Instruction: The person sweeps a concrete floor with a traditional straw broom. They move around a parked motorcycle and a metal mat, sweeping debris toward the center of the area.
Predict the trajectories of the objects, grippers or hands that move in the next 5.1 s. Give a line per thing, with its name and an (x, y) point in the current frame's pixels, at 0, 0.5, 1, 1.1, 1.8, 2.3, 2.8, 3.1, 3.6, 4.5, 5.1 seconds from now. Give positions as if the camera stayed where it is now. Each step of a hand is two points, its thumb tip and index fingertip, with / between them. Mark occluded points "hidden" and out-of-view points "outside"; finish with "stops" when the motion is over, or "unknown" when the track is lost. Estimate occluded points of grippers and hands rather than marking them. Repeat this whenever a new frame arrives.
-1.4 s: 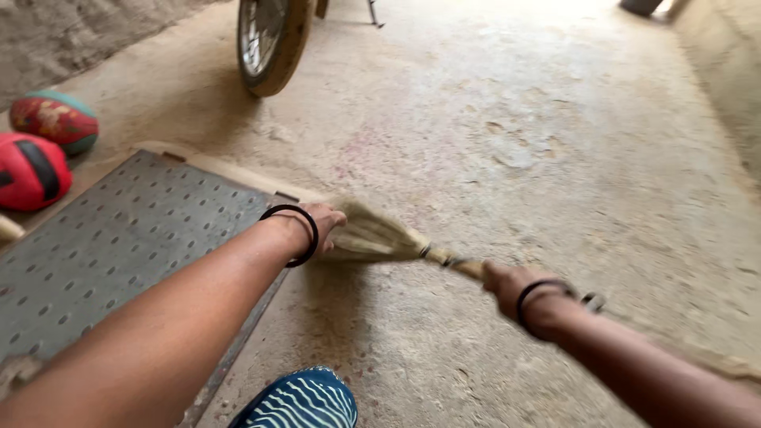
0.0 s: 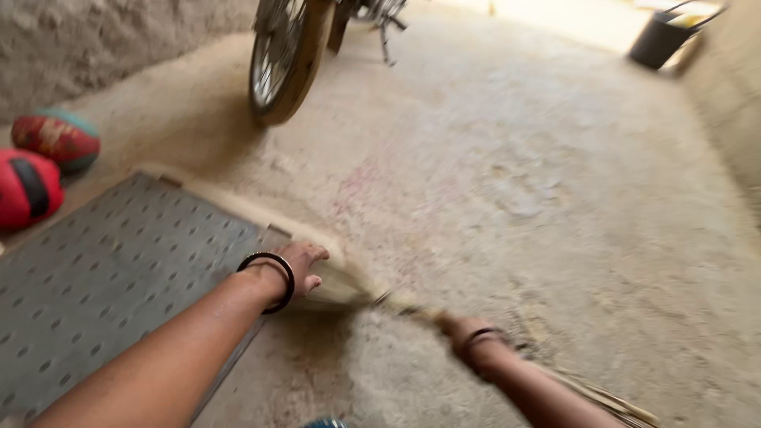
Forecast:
straw broom: (419, 313) (352, 342) (330, 290) (295, 327) (463, 337) (516, 326) (601, 336) (644, 367) (727, 422) (656, 261) (577, 317)
left hand: (317, 283)/(325, 254) (324, 248)/(324, 229) (285, 261)/(283, 239) (284, 263)/(280, 242) (306, 285)/(305, 260) (357, 305)/(365, 276) (416, 274)/(438, 262) (486, 304)/(493, 293) (485, 301)/(496, 279) (560, 309)/(553, 294) (589, 329)/(591, 347)
right hand: (454, 330)/(440, 320) (387, 356)/(372, 331) (367, 313)/(347, 294) (344, 338)/(315, 310) (501, 351)/(483, 330) (562, 355)/(548, 337) (658, 370)/(650, 356) (684, 388)/(693, 386) outside (673, 293)/(667, 317) (617, 358)/(598, 353)

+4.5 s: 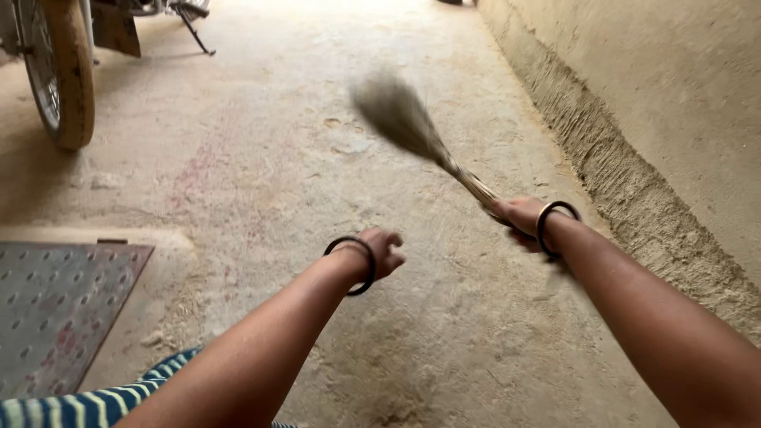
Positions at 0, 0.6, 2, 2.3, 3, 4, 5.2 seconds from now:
straw broom: (473, 185) (434, 261) (444, 269) (442, 265) (446, 249) (453, 254) (388, 219)
left hand: (402, 263)/(399, 249) (445, 267)/(454, 282) (477, 281)/(464, 271) (464, 260)/(472, 268) (461, 221)/(472, 226) (469, 247)/(475, 244) (480, 229)/(469, 226)
right hand: (492, 209)/(497, 231) (452, 289)/(447, 289) (456, 244)/(452, 244) (465, 250)/(462, 253) (456, 240)/(454, 245) (463, 243)/(457, 246) (466, 257)/(458, 259)

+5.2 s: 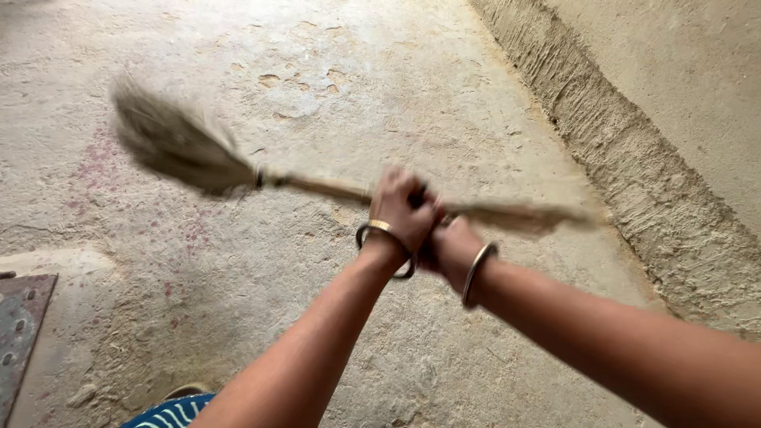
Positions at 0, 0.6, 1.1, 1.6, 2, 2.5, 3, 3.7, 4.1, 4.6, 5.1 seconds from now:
straw broom: (339, 191) (342, 285) (343, 288) (340, 283) (341, 281) (348, 279) (348, 279) (353, 271) (348, 272) (344, 285) (336, 291)
left hand: (436, 198)/(425, 195) (424, 272)/(422, 274) (426, 289)/(418, 286) (424, 281)/(416, 276) (424, 284)/(417, 277) (435, 282)/(420, 282) (435, 286)/(442, 259) (442, 283)/(429, 277) (441, 288)/(429, 276) (456, 297)/(436, 278) (430, 304)/(422, 288)
right hand: (423, 228)/(415, 230) (430, 265)/(426, 265) (419, 258)/(421, 257) (415, 266)/(413, 265) (424, 273)/(420, 269) (439, 283)/(438, 281) (450, 281)/(451, 261) (462, 275)/(470, 276) (466, 284)/(465, 286) (427, 273)/(426, 270) (449, 270)/(448, 272)

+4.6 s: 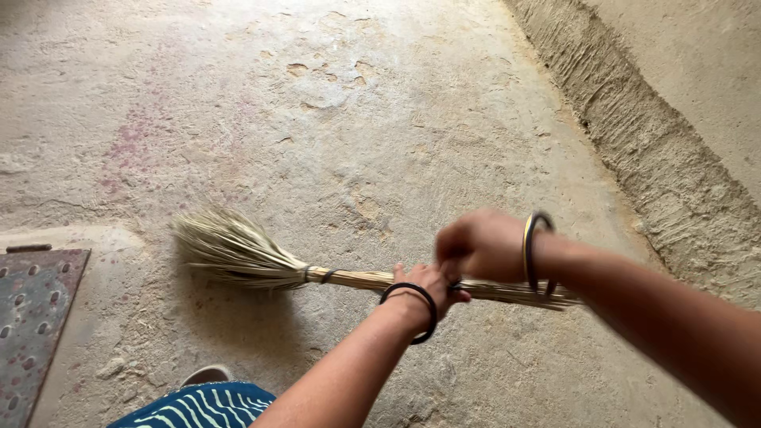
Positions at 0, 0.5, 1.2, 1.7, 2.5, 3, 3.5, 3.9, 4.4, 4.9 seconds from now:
straw broom: (360, 281) (351, 286) (343, 292) (377, 305) (499, 251) (468, 239) (431, 233) (479, 312) (455, 226) (534, 250)
left hand: (472, 299)/(452, 278) (445, 304)/(437, 288) (394, 323)/(406, 283) (370, 256)/(379, 241) (332, 251)/(337, 243) (352, 261)/(355, 255) (373, 250)/(374, 244) (320, 201)/(320, 194) (330, 183)/(325, 178) (349, 185)/(347, 180)
right hand: (446, 274)/(445, 271) (467, 271)/(465, 273) (421, 318)/(416, 274) (401, 324)/(411, 308) (544, 260)/(551, 266) (487, 256)/(507, 255) (444, 270)/(451, 271) (448, 273)/(441, 278) (440, 226)/(434, 234) (520, 230)/(505, 225)

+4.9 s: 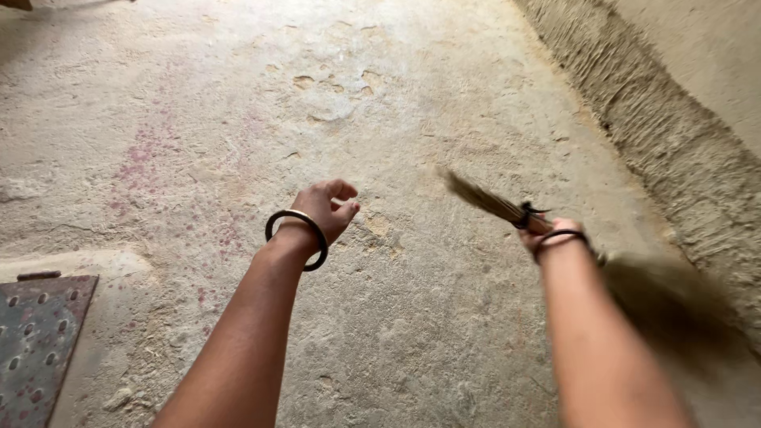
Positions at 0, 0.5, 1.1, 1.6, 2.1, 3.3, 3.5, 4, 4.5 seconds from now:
straw broom: (577, 247) (544, 236) (508, 275) (461, 229) (501, 188) (475, 178) (520, 196) (515, 173) (519, 170)
left hand: (357, 206)/(355, 199) (395, 221)/(392, 214) (360, 230)/(364, 222) (305, 229)/(307, 222) (299, 229)/(305, 211) (351, 201)/(349, 191) (358, 199)/(356, 191) (345, 214)/(344, 197) (307, 207)/(293, 198)
right hand: (558, 225)/(540, 222) (521, 232)/(512, 238) (528, 278)/(536, 269) (480, 239)/(496, 241) (508, 200)/(495, 216) (485, 190)/(473, 200) (522, 198)/(509, 205) (522, 176)/(507, 181) (515, 156)/(505, 163)

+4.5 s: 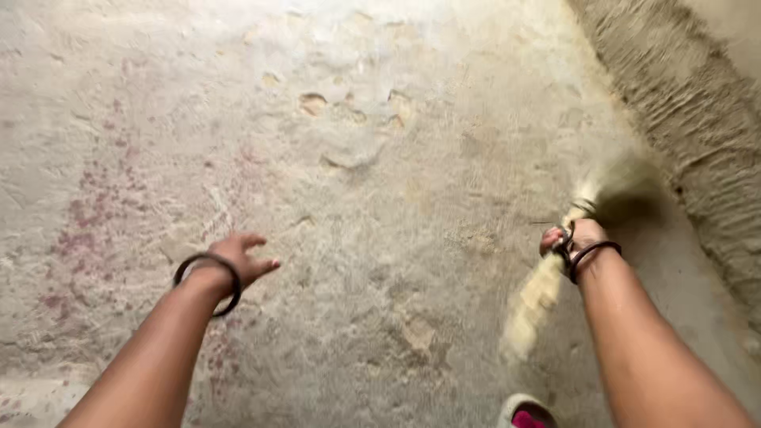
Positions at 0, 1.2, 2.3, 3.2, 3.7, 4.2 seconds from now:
straw broom: (571, 232) (384, 303) (384, 241) (413, 217) (450, 219) (472, 216)
left hand: (281, 265)/(262, 243) (194, 307)/(175, 280) (169, 297)/(155, 272) (206, 271)/(200, 248) (210, 270)/(203, 249) (203, 287)/(188, 264)
right hand: (568, 212)/(553, 218) (418, 298)/(409, 284) (425, 252)/(420, 238) (420, 220)/(403, 229) (451, 221)/(443, 236) (507, 219)/(499, 201)

